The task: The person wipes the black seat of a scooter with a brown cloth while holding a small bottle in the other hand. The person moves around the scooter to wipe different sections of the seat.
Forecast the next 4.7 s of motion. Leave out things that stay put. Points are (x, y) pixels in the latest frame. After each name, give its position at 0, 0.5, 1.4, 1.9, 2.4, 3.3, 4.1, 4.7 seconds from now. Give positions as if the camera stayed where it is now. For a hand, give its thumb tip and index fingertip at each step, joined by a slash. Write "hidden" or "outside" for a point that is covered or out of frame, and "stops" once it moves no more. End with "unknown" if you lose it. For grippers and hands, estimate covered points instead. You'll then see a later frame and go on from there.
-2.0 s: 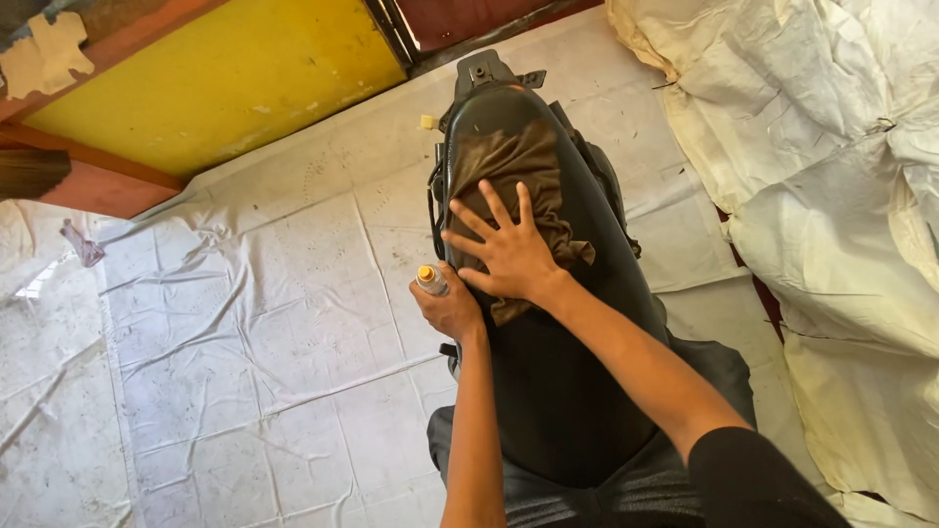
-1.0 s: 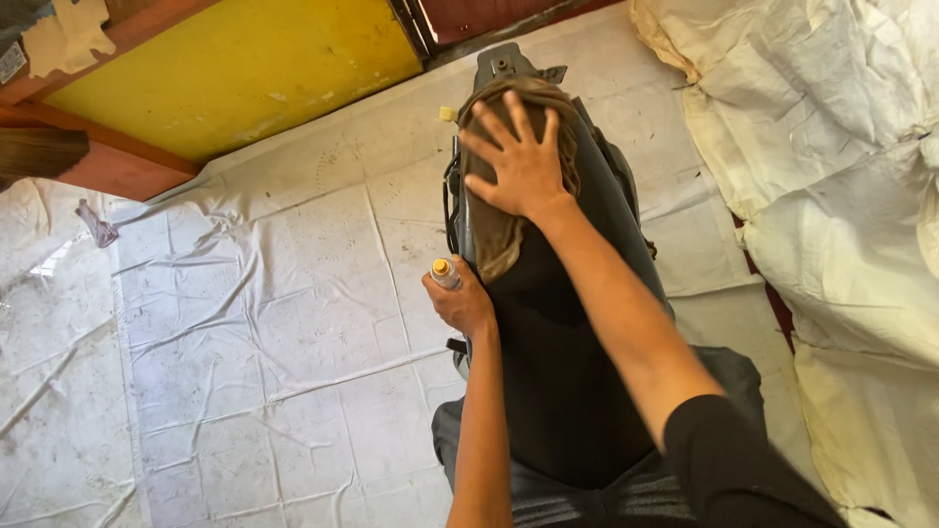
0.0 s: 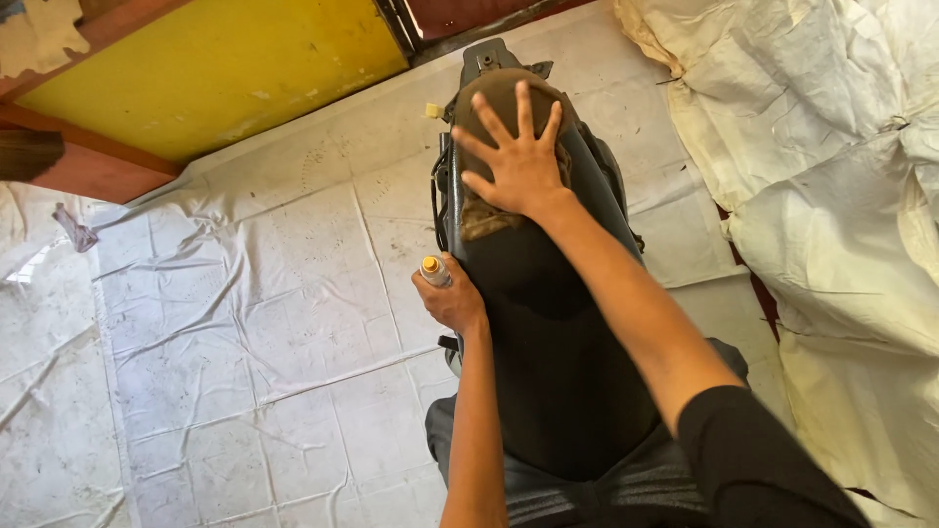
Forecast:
brown cloth: (511, 147) (523, 163) (529, 196) (537, 200) (530, 200) (545, 210) (548, 219) (557, 188)
right hand: (460, 177)/(454, 127) (482, 211)/(474, 162) (495, 215)/(493, 168) (488, 240)/(486, 196) (489, 265)/(474, 225) (520, 273)/(510, 230) (521, 255)/(503, 223) (511, 219)/(495, 186)

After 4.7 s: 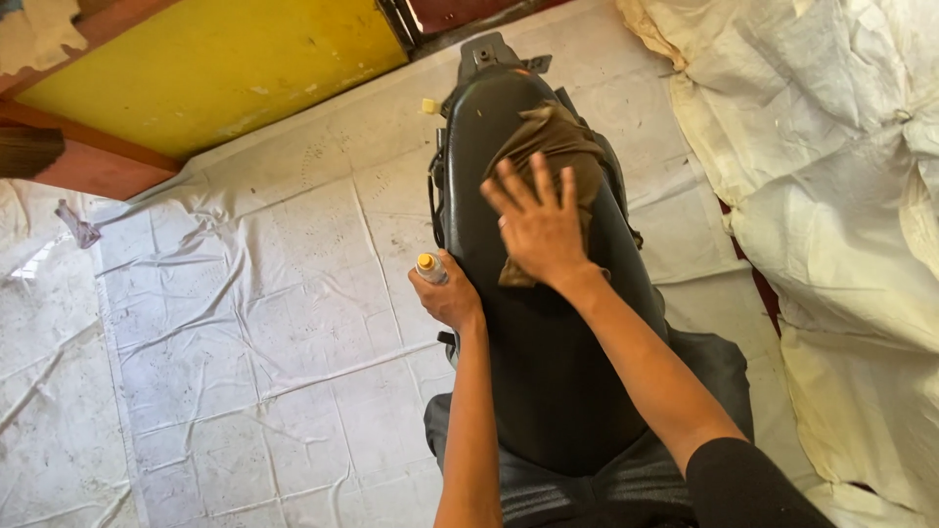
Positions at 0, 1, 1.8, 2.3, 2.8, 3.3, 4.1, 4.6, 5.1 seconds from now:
brown cloth: (549, 185) (523, 204) (498, 200) (502, 160) (496, 166) (491, 174) (495, 180) (503, 189) (524, 198)
right hand: (503, 218)/(486, 185) (500, 221)/(483, 191) (477, 210)/(459, 179) (484, 163)/(479, 114) (453, 190)/(442, 148) (461, 222)/(440, 196) (466, 250)/(445, 219) (481, 223)/(469, 185) (497, 217)/(490, 175)

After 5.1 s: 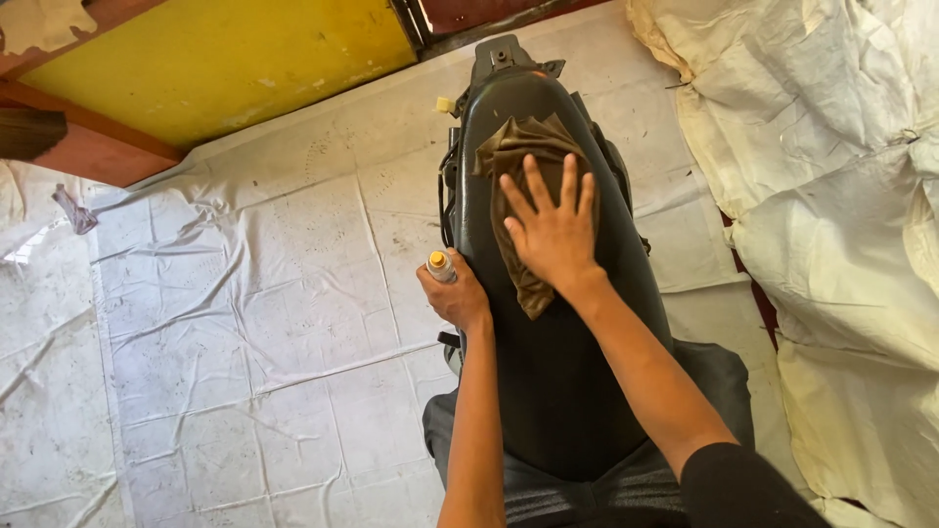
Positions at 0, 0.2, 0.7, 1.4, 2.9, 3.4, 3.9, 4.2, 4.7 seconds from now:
brown cloth: (534, 202) (525, 203) (546, 216) (564, 222) (499, 200) (493, 212) (505, 208) (496, 212) (522, 195)
right hand: (507, 220)/(501, 179) (507, 264)/(493, 229) (534, 249)/(527, 206) (544, 272)/(535, 228) (469, 237)/(450, 200) (465, 230)/(453, 198) (474, 197)/(464, 154) (468, 226)/(456, 188) (495, 190)/(497, 141)

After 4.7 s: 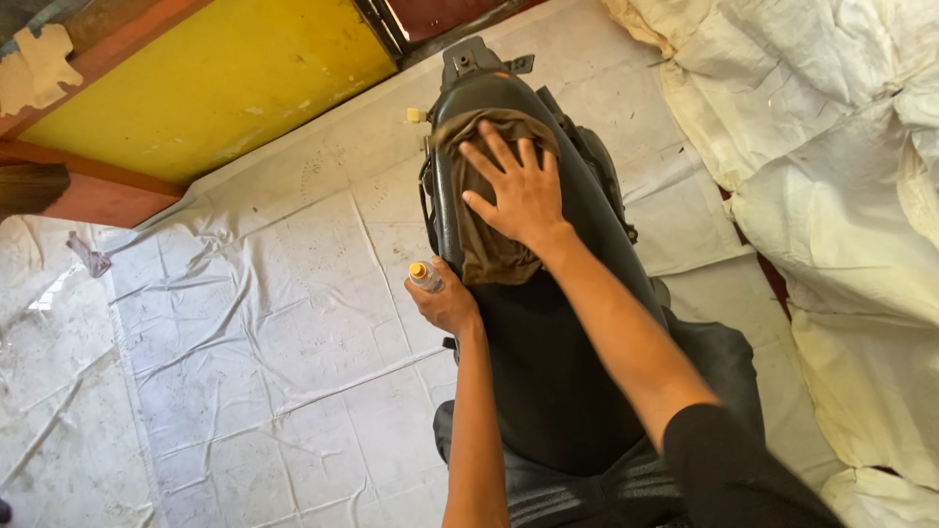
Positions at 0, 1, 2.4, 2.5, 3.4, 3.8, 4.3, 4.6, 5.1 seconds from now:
brown cloth: (496, 197) (506, 223) (545, 226) (539, 218) (478, 220) (475, 221) (477, 214) (477, 239) (506, 248)
right hand: (468, 194)/(464, 145) (485, 260)/(470, 217) (516, 209)/(521, 161) (496, 227)/(496, 182) (450, 247)/(439, 216) (445, 245)/(434, 217) (438, 209)/(430, 182) (446, 267)/(433, 243) (484, 258)/(479, 213)

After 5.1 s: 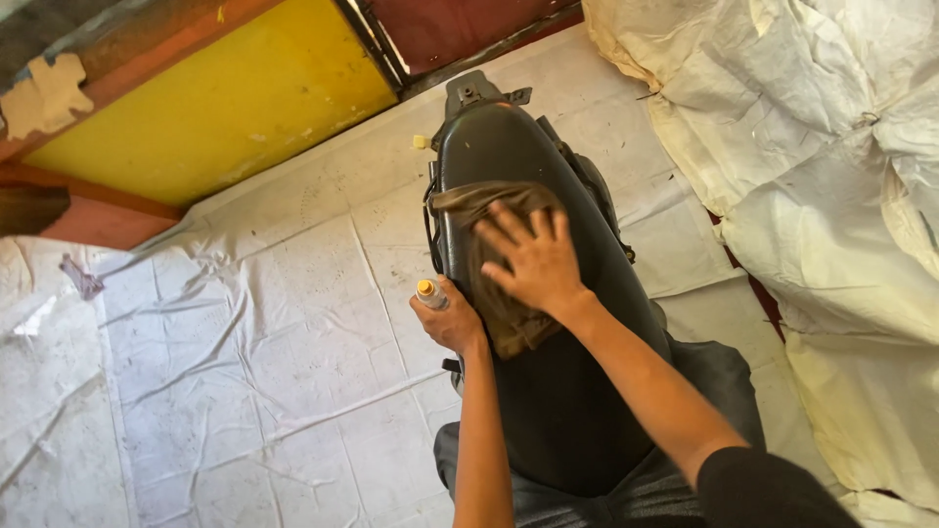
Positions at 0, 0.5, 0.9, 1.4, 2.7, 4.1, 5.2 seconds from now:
brown cloth: (506, 258) (536, 256) (531, 263) (523, 271) (576, 383) (531, 476) (522, 424)
small clear bottle with yellow cap: (431, 295) (442, 303) (447, 325) (446, 292) (478, 346) (411, 315) hidden
left hand: (442, 277)/(424, 292) (451, 281)/(438, 292) (453, 298)/(435, 300) (465, 297)/(452, 294) (467, 276)/(505, 344) (433, 328)/(411, 326) (421, 304)/(392, 311)
right hand: (486, 268)/(481, 224) (505, 261)/(514, 216) (502, 278)/(511, 234) (485, 312)/(492, 266) (542, 378)/(582, 357) (512, 431)/(552, 451) (476, 383)/(510, 374)

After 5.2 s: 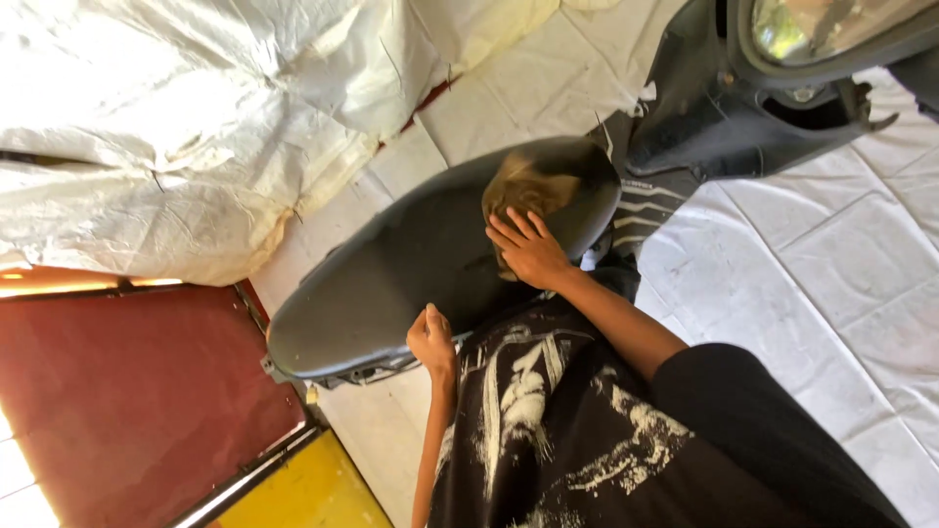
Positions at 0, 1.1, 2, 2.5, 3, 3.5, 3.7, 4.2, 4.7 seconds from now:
brown cloth: (525, 208) (569, 206) (513, 230) (513, 230) (481, 236) (469, 208) (460, 238) (470, 247) (472, 279)
small clear bottle with yellow cap: hidden hidden hidden hidden hidden hidden (429, 361) (373, 380) (371, 367)
left hand: (431, 304)/(447, 330) (430, 295)/(453, 317) (424, 303)/(441, 326) (423, 298)/(442, 318) (396, 308)/(426, 333) (406, 320)/(443, 337) (401, 359)/(431, 358) (333, 356)/(374, 372) (345, 335)/(371, 361)
right hand: (504, 253)/(485, 225) (558, 203)/(558, 160) (502, 253)/(478, 221) (498, 254)/(477, 217) (468, 258)/(450, 221) (435, 244)/(430, 199) (454, 248)/(443, 206) (469, 293)/(451, 249) (477, 283)/(471, 243)

